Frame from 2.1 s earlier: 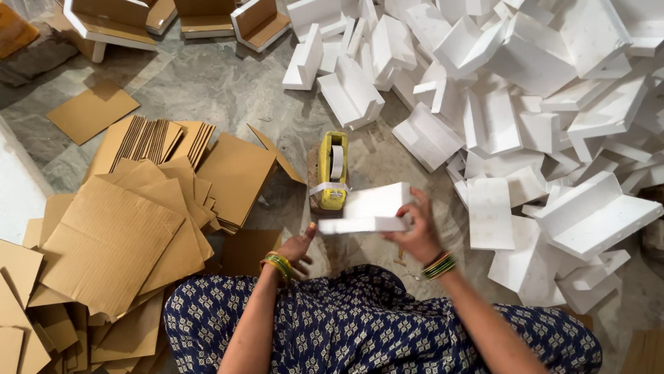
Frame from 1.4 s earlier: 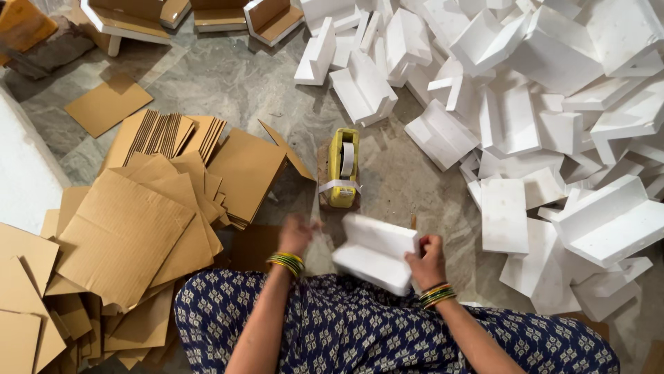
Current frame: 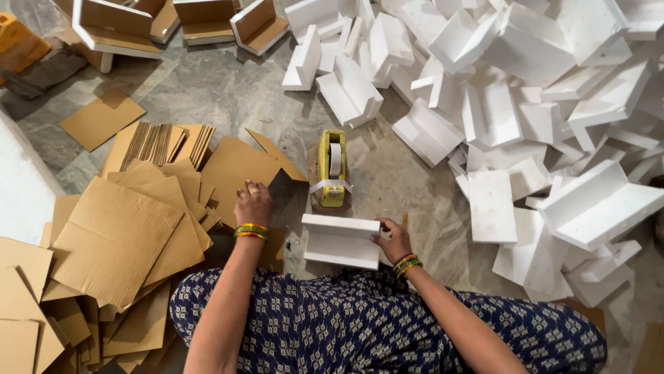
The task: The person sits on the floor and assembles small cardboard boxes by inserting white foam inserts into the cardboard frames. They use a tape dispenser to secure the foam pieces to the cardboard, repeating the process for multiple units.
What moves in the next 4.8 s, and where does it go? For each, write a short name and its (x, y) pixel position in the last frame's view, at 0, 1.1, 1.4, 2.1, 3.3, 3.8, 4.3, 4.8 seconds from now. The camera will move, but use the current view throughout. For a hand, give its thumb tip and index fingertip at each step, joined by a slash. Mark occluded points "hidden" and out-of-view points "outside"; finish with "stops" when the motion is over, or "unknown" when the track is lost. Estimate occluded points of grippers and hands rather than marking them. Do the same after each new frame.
white L-shaped foam piece: (341, 241) (317, 265) (317, 265) (337, 209) (329, 218) (327, 224) (329, 229) (333, 228)
small brown cardboard sheet: (238, 175) (328, 209) (341, 256) (337, 228) (330, 240) (329, 245) (331, 250) (333, 250)
large creased brown cardboard sheet: (115, 241) (115, 241) (115, 241) (115, 241) (115, 241) (115, 214) (108, 216) (52, 198)
left hand: (267, 198)/(256, 183) (299, 229)/(304, 230) (317, 254)/(313, 234) (310, 221)/(288, 209) (252, 203)/(251, 194) (138, 236)/(117, 230) (144, 242)/(117, 224) (111, 231)/(87, 217)
right hand: (372, 240)/(375, 223) (351, 228)/(356, 213) (362, 255)/(360, 241) (361, 228)/(376, 203) (361, 224)/(354, 215) (358, 230)/(353, 220) (359, 238)/(355, 225) (359, 240)/(357, 224)

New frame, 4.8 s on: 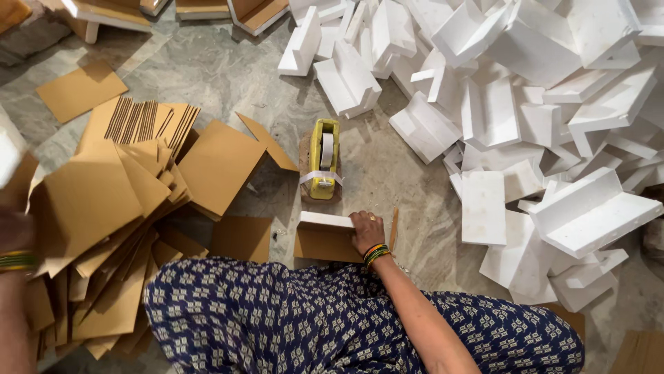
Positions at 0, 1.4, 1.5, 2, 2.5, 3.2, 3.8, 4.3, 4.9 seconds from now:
white L-shaped foam piece: (326, 221) (327, 226) (327, 226) (329, 228) (332, 223) (336, 219) (325, 255) (335, 234) (323, 219)
small brown cardboard sheet: (326, 243) (327, 247) (328, 247) (329, 249) (332, 245) (363, 207) (336, 235) (343, 215) (326, 244)
large creased brown cardboard sheet: (17, 189) (61, 191) (66, 193) (64, 189) (120, 88) (315, 268) (309, 278) (322, 254) (319, 206)
left hand: (89, 222)/(61, 206) (96, 222)/(90, 186) (97, 232)/(98, 180) (57, 216)/(59, 190) (95, 160)/(100, 160) (311, 205)/(319, 209) (307, 203)/(319, 203) (293, 202)/(310, 217) (284, 202)/(307, 217)
right hand: (352, 234)/(351, 218) (351, 238)/(352, 222) (351, 237)/(352, 222) (354, 238)/(353, 224) (355, 235)/(356, 220) (380, 225)/(368, 199) (356, 239)/(347, 225) (363, 215)/(362, 196) (350, 233)/(345, 209)

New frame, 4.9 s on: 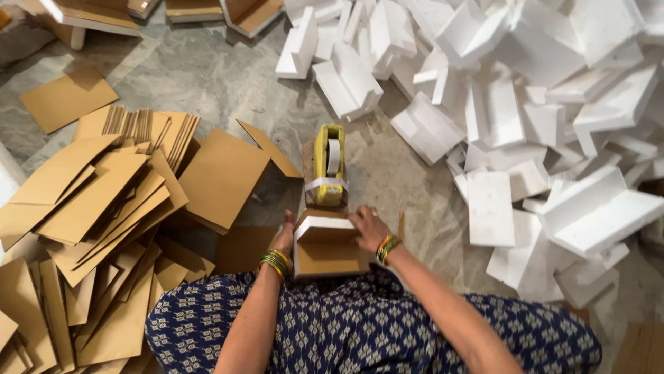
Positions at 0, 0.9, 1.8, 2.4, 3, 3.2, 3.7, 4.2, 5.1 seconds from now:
white L-shaped foam piece: (327, 226) (342, 215) (327, 214) (326, 221) stops
small brown cardboard sheet: (330, 252) (338, 237) (331, 237) (332, 243) stops
left hand: (287, 209)/(310, 224) (324, 221)/(321, 203) (318, 218)/(324, 205) (321, 223)/(327, 214) (320, 220)/(327, 209) (318, 224)/(325, 213) (321, 221)/(328, 210) (325, 227)/(329, 215) (328, 236)/(329, 213)
right hand: (354, 240)/(350, 216) (349, 226)/(359, 207) (342, 219)/(355, 201) (332, 178)/(334, 180) (361, 218)/(348, 211) (344, 239)/(350, 219) (356, 206)/(355, 195) (345, 204)/(342, 200) (355, 224)/(358, 220)

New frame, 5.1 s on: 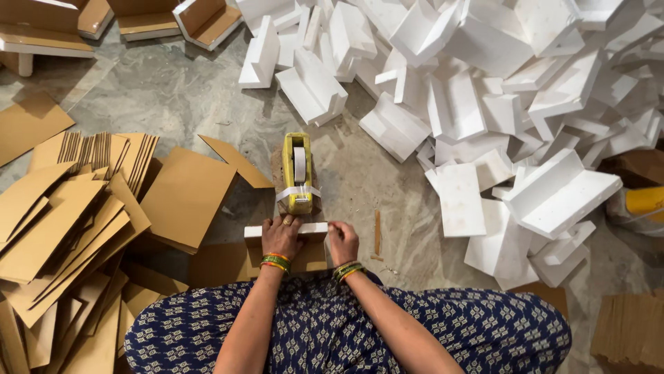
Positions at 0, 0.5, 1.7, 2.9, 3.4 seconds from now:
white L-shaped foam piece: (293, 230) (287, 239) (322, 235) (333, 236) (340, 234)
small brown cardboard sheet: (302, 252) (302, 258) (320, 256) (341, 257) (332, 257)
right hand: (327, 229)/(330, 224) (308, 223)/(309, 225) (342, 242)/(344, 219) (305, 256)/(309, 253) (309, 216)/(314, 213)

